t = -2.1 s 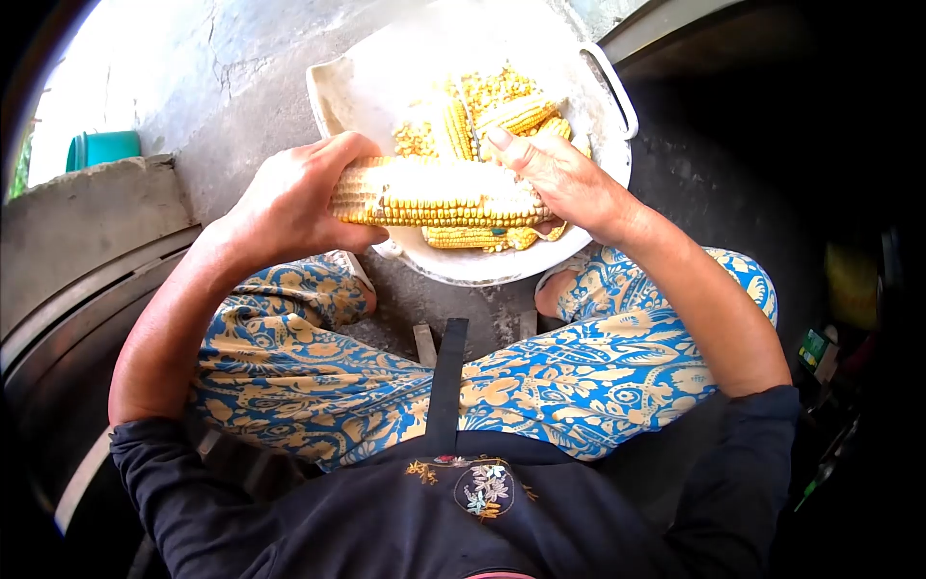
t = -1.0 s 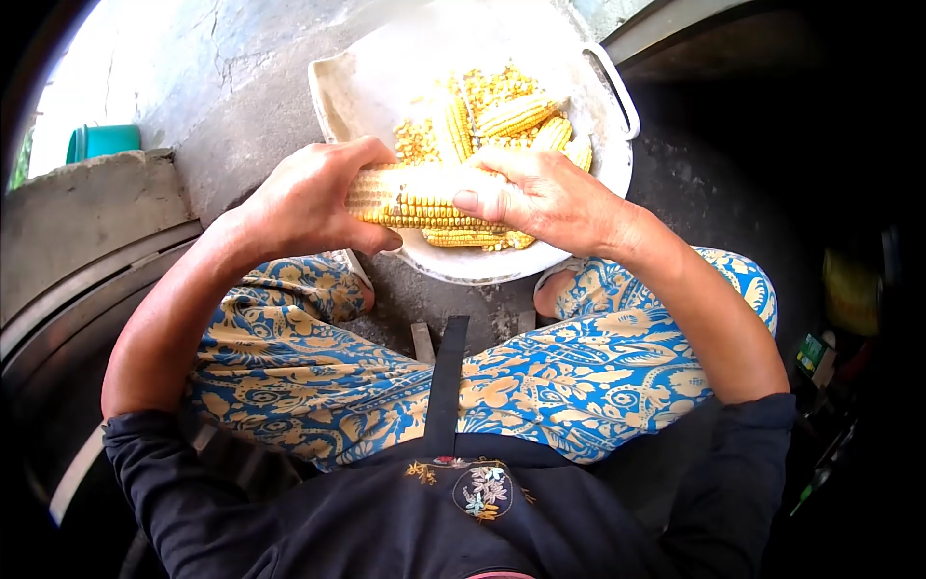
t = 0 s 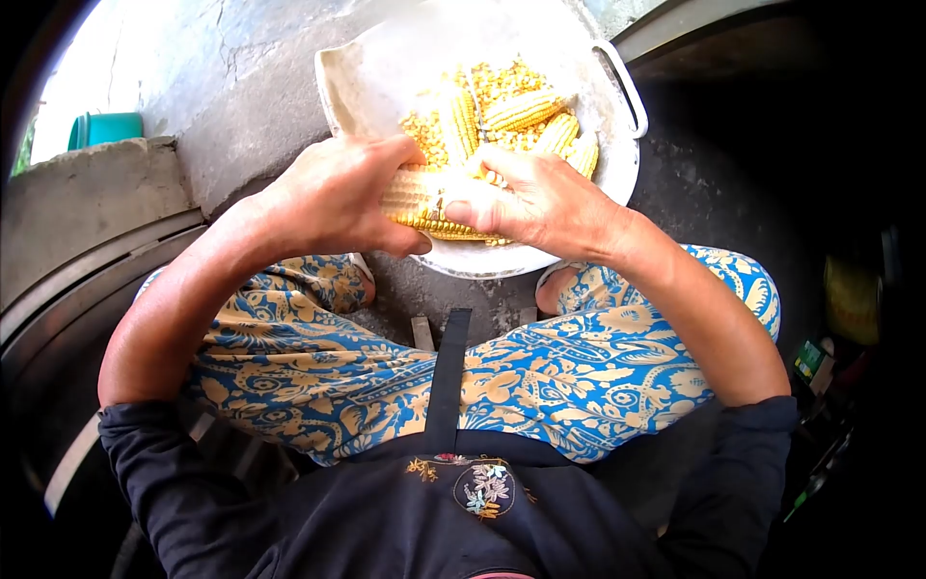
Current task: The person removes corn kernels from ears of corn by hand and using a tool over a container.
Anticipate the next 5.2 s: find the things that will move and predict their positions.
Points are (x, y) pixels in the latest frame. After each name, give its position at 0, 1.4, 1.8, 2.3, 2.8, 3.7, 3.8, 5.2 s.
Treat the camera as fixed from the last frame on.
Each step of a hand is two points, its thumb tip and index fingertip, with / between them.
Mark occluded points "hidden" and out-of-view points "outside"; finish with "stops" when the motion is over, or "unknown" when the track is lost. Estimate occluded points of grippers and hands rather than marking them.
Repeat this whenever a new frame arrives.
partly shelled ear of yellow corn: (457, 204) (460, 211) (461, 212) (457, 218) (456, 207) (480, 198) (469, 186) (478, 194)
left hand: (404, 237)/(408, 167) (427, 254)/(414, 191) (436, 234)/(422, 180) (435, 178)/(431, 178) (388, 224)/(407, 176) (387, 203)/(406, 161) (384, 208)/(391, 167) (401, 214)/(401, 176)
right hand: (457, 203)/(478, 189) (463, 189)/(479, 190) (474, 177)/(475, 185) (467, 188)/(476, 196) (466, 212)/(477, 197) (519, 122)/(503, 169) (503, 149)/(503, 167) (476, 217)/(495, 183)

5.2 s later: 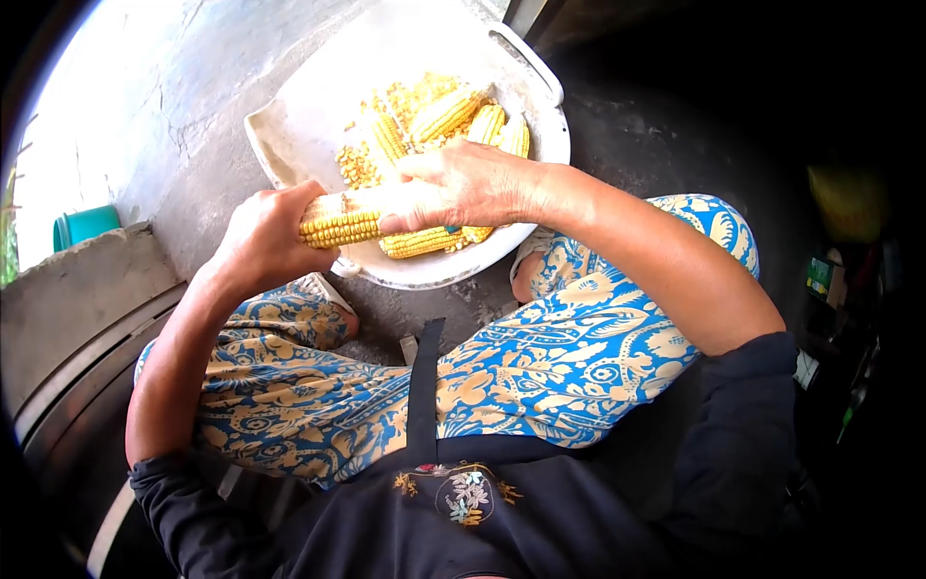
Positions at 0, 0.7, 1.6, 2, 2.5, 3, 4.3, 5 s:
partly shelled ear of yellow corn: (394, 211) (396, 216) (394, 219) (394, 223) (398, 217) (392, 224) (364, 203) (362, 202)
left hand: (328, 250)/(321, 215) (329, 246)/(322, 214) (336, 252)/(327, 216) (346, 260)/(332, 218) (373, 229)/(331, 227) (363, 216)/(332, 230) (303, 160)/(337, 183) (301, 151)/(327, 181)
right hand: (387, 236)/(413, 195) (373, 215)/(401, 202) (371, 222)/(392, 204) (383, 200)/(384, 189) (406, 257)/(414, 201) (403, 258)/(412, 207) (388, 240)/(404, 190) (374, 238)/(399, 191)

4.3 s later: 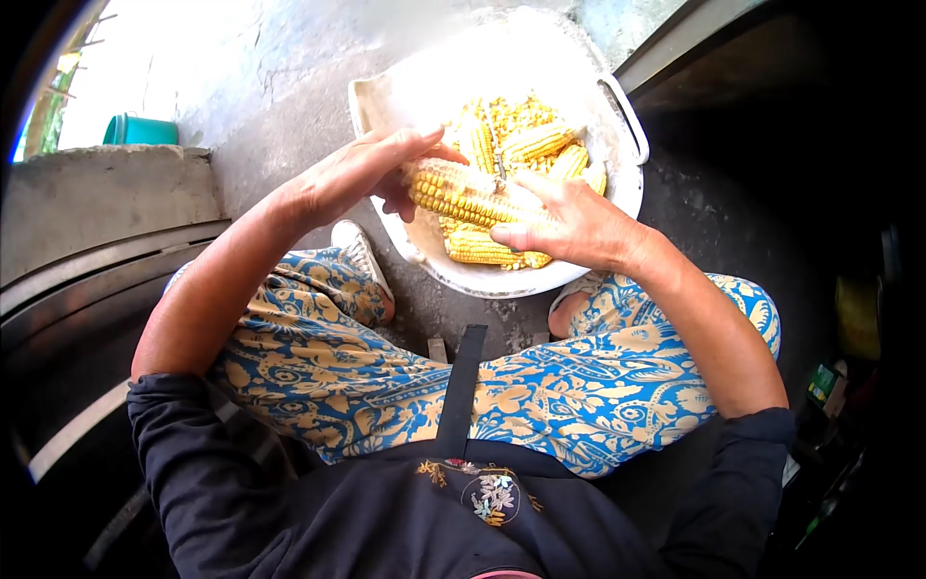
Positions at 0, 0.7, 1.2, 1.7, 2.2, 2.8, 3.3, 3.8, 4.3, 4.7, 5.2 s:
partly shelled ear of yellow corn: (480, 198) (478, 197) (482, 196) (476, 201) (484, 194) (490, 189) (485, 205) (492, 199) (482, 201) (488, 208) (494, 218)
left hand: (447, 138)/(455, 171) (443, 130)/(446, 166) (462, 142)/(451, 163) (457, 150)/(446, 177) (438, 150)/(447, 160) (453, 151)/(458, 162) (457, 133)/(445, 167) (428, 144)/(454, 150) (447, 134)/(446, 162) (473, 188)/(465, 180) (484, 187)/(460, 184)
right hand: (497, 238)/(510, 199) (488, 232)/(506, 198) (490, 228)/(509, 196) (491, 234)/(507, 197) (497, 228)/(511, 197) (499, 221)/(509, 208) (495, 207)/(492, 208) (510, 194)/(502, 206) (500, 193)/(497, 207) (511, 187)/(502, 205) (489, 203)/(495, 212)

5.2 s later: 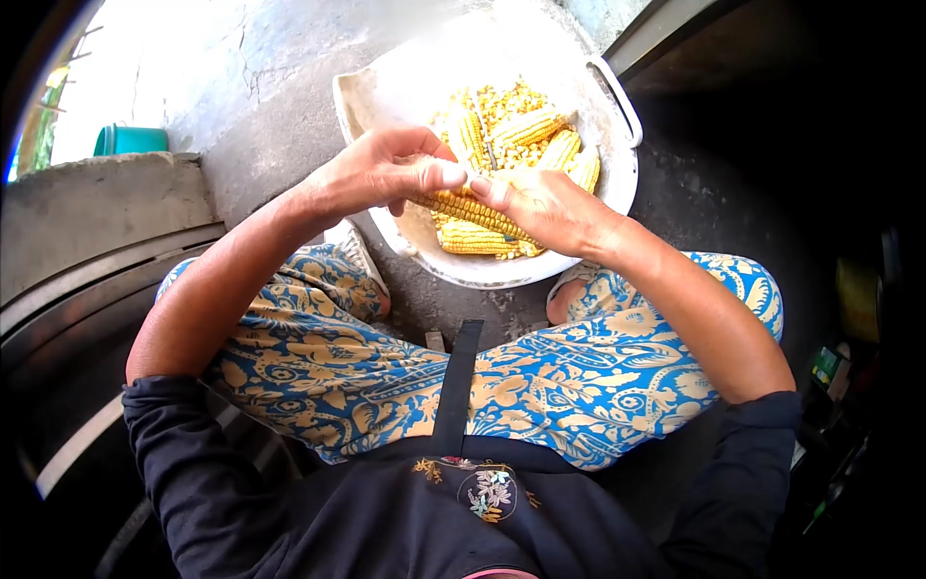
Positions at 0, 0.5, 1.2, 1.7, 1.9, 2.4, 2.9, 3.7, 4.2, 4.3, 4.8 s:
partly shelled ear of yellow corn: (480, 207) (470, 208) (473, 213) (478, 210) (473, 198) (469, 198) (472, 168) (471, 190) (465, 178) stops
left hand: (467, 176)/(445, 174) (456, 163)/(443, 182) (421, 234)/(432, 183) (418, 228)/(423, 186) (409, 225)/(416, 182) (401, 213)/(406, 179) (384, 179)/(390, 145) (399, 214)/(399, 185) (382, 190)/(387, 161) (379, 193)/(384, 162) (384, 210)/(395, 178)
right hand: (474, 192)/(483, 201) (479, 189)/(486, 200) (465, 216)/(493, 211) (491, 204)/(489, 200) (501, 183)/(495, 172) (498, 176)/(508, 196) (523, 131)/(521, 177) (514, 158)/(513, 172) (536, 122)/(529, 164) (535, 131)/(527, 162) (538, 181)/(529, 173)

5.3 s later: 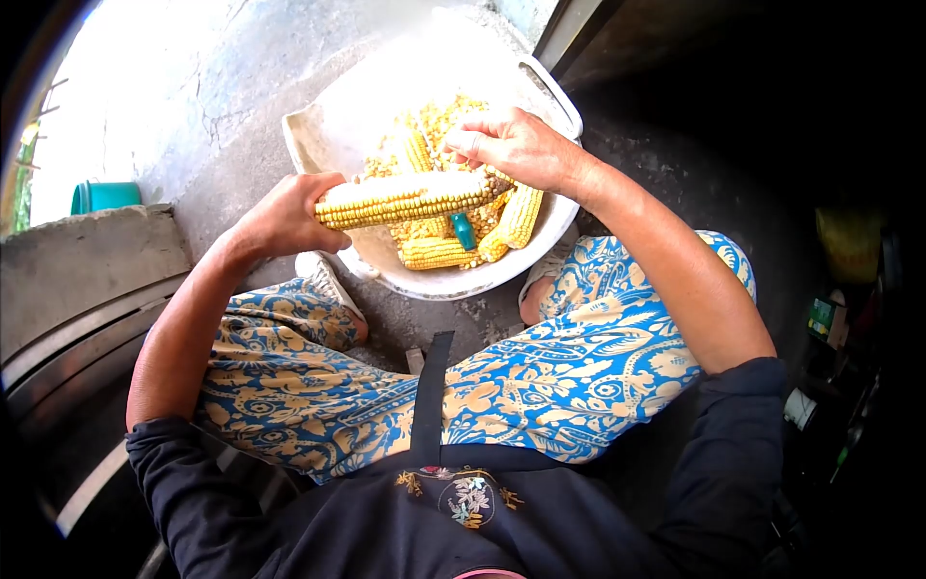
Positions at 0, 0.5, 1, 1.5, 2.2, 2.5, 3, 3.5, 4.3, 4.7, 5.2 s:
partly shelled ear of yellow corn: (408, 198) (418, 215) (418, 216) (420, 227) (414, 222) (408, 208) (406, 210) (412, 200) (432, 140) (435, 139) (407, 146)
left hand: (341, 240)/(348, 207) (356, 252)/(363, 216) (360, 249)/(360, 212) (362, 261)/(361, 222) (391, 258)/(365, 215) (396, 223)/(381, 200) (377, 168)/(368, 202) (376, 165)/(377, 180) (672, 423)/(747, 371) (644, 535)/(701, 488) (489, 283)/(478, 226)
right hand: (451, 143)/(455, 154) (414, 223)/(437, 214) (404, 225)/(430, 211) (415, 210)/(426, 214) (409, 194)/(423, 206) (405, 178)/(416, 180) (409, 248)/(418, 192) (410, 242)/(425, 189) (443, 177)/(448, 140) (449, 172)/(453, 137) (426, 178)/(429, 135)

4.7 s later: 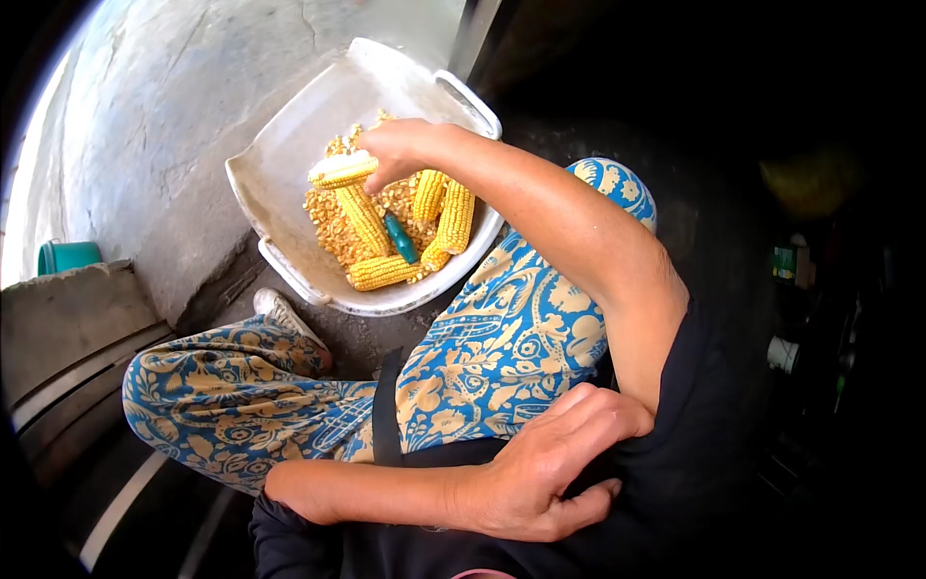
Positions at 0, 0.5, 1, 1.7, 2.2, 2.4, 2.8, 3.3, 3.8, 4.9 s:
partly shelled ear of yellow corn: (359, 166) (331, 176) (336, 202) (338, 216) (335, 212) (336, 215) (336, 231) (331, 223) (338, 231) (338, 234)
left hand: (611, 484)/(651, 424) (406, 276)/(386, 229) (270, 226)/(273, 207) (294, 233)/(302, 208) (260, 222)/(293, 192) (294, 228)/(295, 202) (265, 221)/(295, 206) (303, 224)/(301, 215) (282, 221)/(299, 219) (293, 225)/(304, 223)
right hand: (374, 194)/(375, 162) (350, 201)/(351, 163) (359, 232)/(352, 189) (379, 237)/(373, 194) (371, 234)/(375, 194) (370, 239)/(375, 201) (358, 256)/(368, 214) (339, 249)/(371, 218) (335, 241)/(372, 220) (320, 243)/(367, 222)

